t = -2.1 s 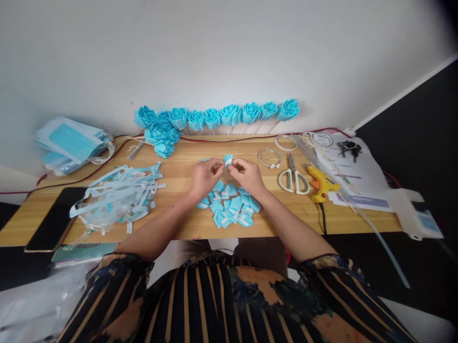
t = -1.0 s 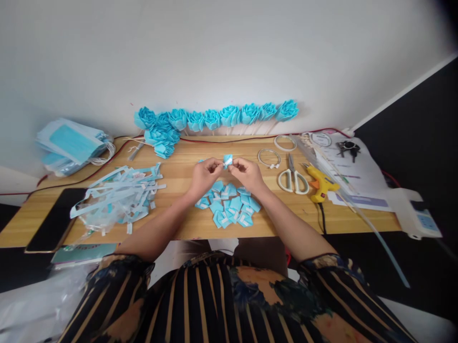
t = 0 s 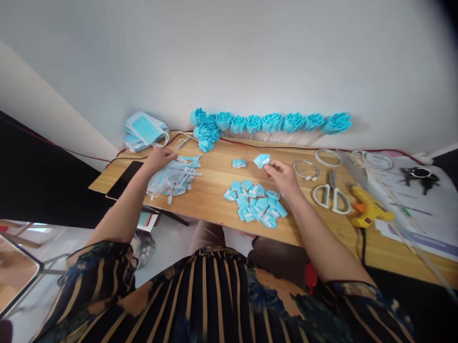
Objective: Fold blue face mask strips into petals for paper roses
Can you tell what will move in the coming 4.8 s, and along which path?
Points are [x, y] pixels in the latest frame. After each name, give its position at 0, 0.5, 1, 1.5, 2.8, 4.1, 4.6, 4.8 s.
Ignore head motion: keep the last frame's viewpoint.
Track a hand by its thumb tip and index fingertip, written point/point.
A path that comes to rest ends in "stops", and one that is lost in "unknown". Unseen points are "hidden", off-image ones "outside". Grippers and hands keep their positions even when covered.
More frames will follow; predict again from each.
small white tape backing strip: hidden hidden hidden hidden hidden hidden [256, 157] [236, 142]
left hand: [178, 155]/[174, 161] [220, 155]/[220, 155] [262, 163]/[255, 168] [257, 165]/[252, 168] [261, 163]/[261, 162] [262, 164]/[262, 164] [255, 157]/[254, 160] [231, 141]/[231, 144]

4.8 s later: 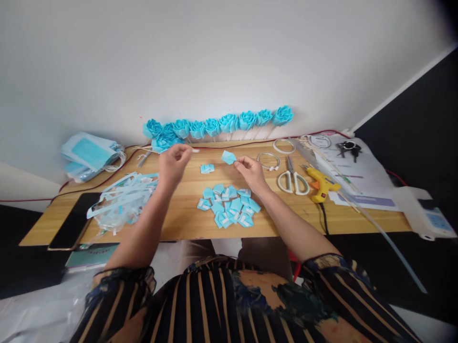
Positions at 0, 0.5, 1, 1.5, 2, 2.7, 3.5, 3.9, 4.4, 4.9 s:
folded blue mask petal: [229, 157] [224, 161] [221, 166] [220, 170] [223, 158] [235, 158] [233, 164] [227, 168] [224, 171] [224, 171]
left hand: [189, 151]/[190, 154] [132, 174]/[133, 182] [159, 169]/[160, 163] [214, 167]/[213, 171] [220, 161]/[216, 168] [206, 162]/[204, 164] [212, 162]/[209, 162] [215, 165]/[216, 160] [216, 166]/[221, 158] [217, 166]/[222, 159]
right hand: [235, 162]/[234, 165] [230, 166]/[231, 168] [227, 171]/[228, 172] [225, 173]/[226, 176] [230, 167]/[226, 164] [235, 163]/[237, 163] [234, 166]/[236, 164] [230, 171]/[228, 156] [227, 174]/[224, 156] [227, 175]/[224, 158]

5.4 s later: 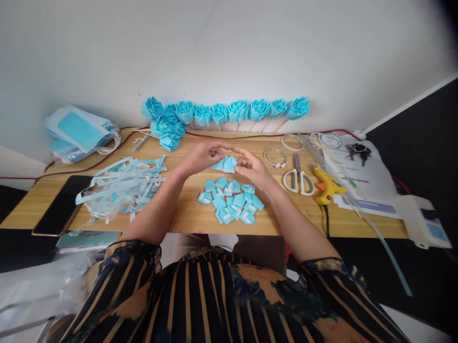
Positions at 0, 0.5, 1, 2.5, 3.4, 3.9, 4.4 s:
folded blue mask petal: [230, 164] [231, 164] [229, 160] [244, 153] [241, 163] stops
row of joined blue mask petals: [218, 165] [220, 165] [219, 159] [233, 148] [236, 153] stops
left hand: [223, 157]/[231, 150] [230, 156]/[235, 152] [225, 158]/[233, 148] [237, 156]/[231, 160] [237, 163]/[234, 164] stops
right hand: [233, 169]/[231, 149] [234, 168]/[230, 149] [240, 159]/[234, 146] [239, 159]/[238, 141] [243, 159]/[240, 145] stops

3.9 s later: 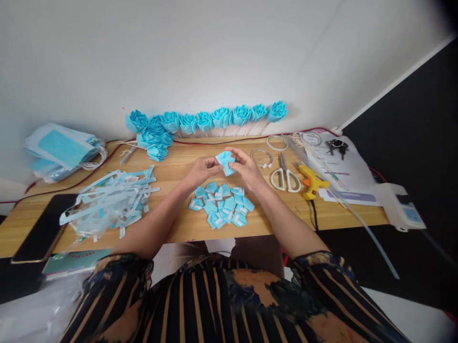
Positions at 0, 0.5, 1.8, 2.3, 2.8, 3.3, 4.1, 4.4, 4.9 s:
folded blue mask petal: [228, 167] [228, 167] [230, 172] [232, 177] [230, 172] [228, 167] [223, 153] [225, 154] [202, 148]
row of joined blue mask petals: [223, 158] [223, 158] [226, 162] [228, 167] [226, 162] [222, 157] [212, 146] [215, 148] [193, 148]
left hand: [224, 167]/[218, 171] [224, 167]/[218, 171] [226, 171]/[220, 173] [228, 175]/[222, 177] [225, 171]/[220, 172] [223, 166]/[218, 168] [216, 156]/[210, 162] [217, 158]/[213, 163] [199, 153]/[193, 158]
right hand: [228, 164]/[225, 150] [228, 163]/[224, 150] [227, 166]/[223, 151] [228, 164]/[223, 150] [228, 164]/[224, 149] [232, 159]/[226, 148] [229, 161]/[224, 155] [224, 165]/[225, 166] [229, 159]/[226, 155]

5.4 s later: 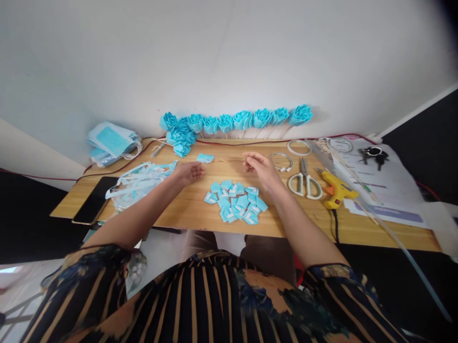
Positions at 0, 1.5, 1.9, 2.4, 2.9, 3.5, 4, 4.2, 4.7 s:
folded blue mask petal: hidden [247, 162] [236, 156] [238, 157] [241, 160] stops
left hand: [203, 164]/[202, 165] [246, 162]/[244, 154] [234, 157]/[233, 161] [241, 163]/[237, 166] [243, 166]/[235, 171] [241, 165]/[238, 169] stops
right hand: [246, 158]/[243, 156] [249, 164]/[249, 155] [243, 151]/[237, 149] [240, 159]/[242, 161] [238, 162]/[241, 165] [247, 153]/[247, 164] [251, 149]/[244, 160] [242, 157]/[244, 164] [246, 154]/[245, 165]

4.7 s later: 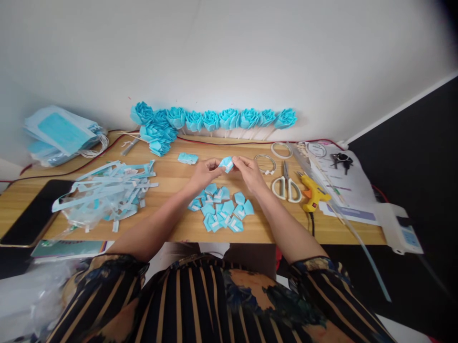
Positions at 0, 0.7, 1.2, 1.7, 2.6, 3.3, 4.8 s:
right hand: [233, 157]/[232, 169] [233, 158]/[230, 161] [226, 165]/[224, 167] [231, 160]/[227, 162] [229, 165]/[227, 168] [230, 161]/[230, 164] [228, 165]/[227, 168]

